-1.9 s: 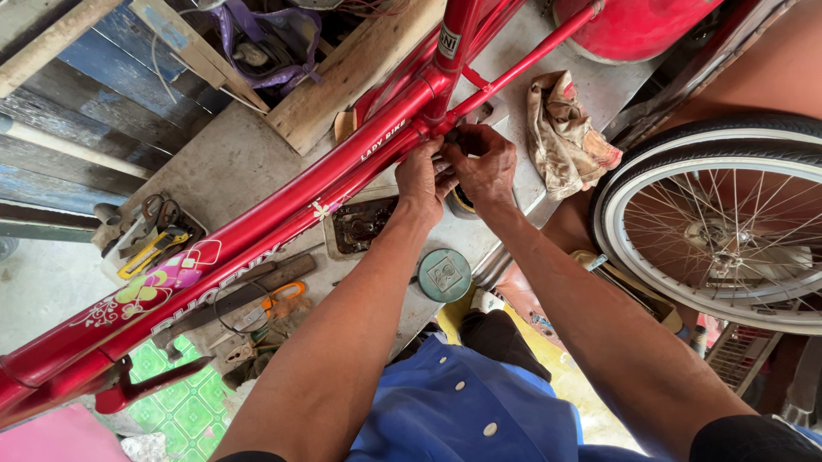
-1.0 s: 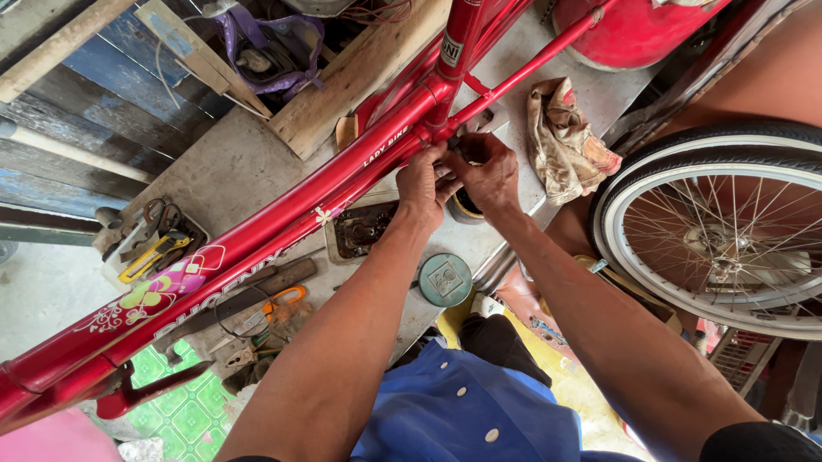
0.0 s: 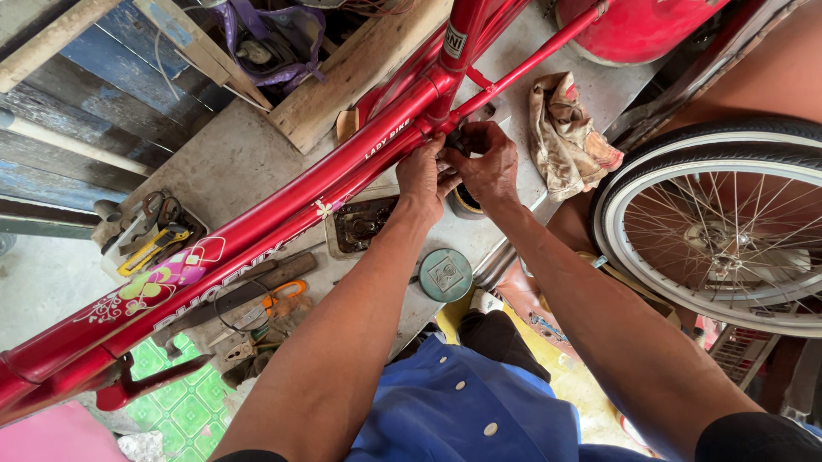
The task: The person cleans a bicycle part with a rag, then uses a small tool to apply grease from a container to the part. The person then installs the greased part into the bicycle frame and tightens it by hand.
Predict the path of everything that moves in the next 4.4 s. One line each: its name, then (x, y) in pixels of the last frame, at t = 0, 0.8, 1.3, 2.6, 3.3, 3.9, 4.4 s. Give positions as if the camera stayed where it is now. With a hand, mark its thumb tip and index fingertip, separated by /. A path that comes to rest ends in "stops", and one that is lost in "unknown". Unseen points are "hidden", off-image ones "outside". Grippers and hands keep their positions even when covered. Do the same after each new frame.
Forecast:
left hand: (440, 133)/(443, 140) (438, 132)/(443, 144) (438, 132)/(444, 142) (435, 131)/(444, 139) (426, 142)/(434, 148) (431, 145)/(438, 148) (434, 141)/(441, 148)
right hand: (446, 152)/(467, 132) (444, 152)/(462, 140) (446, 152)/(464, 134) (447, 141)/(458, 142) (442, 149)/(454, 148) stops

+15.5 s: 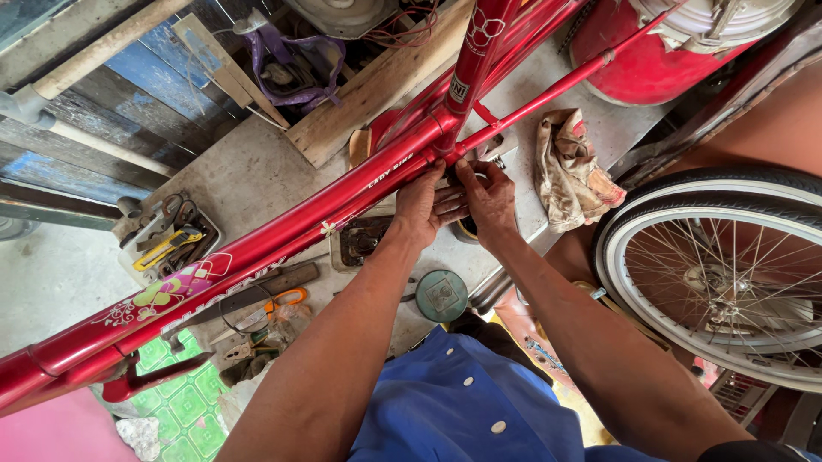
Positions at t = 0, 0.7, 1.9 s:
right hand: (460, 164)/(461, 168) (454, 170)/(459, 174) (450, 180)/(460, 169)

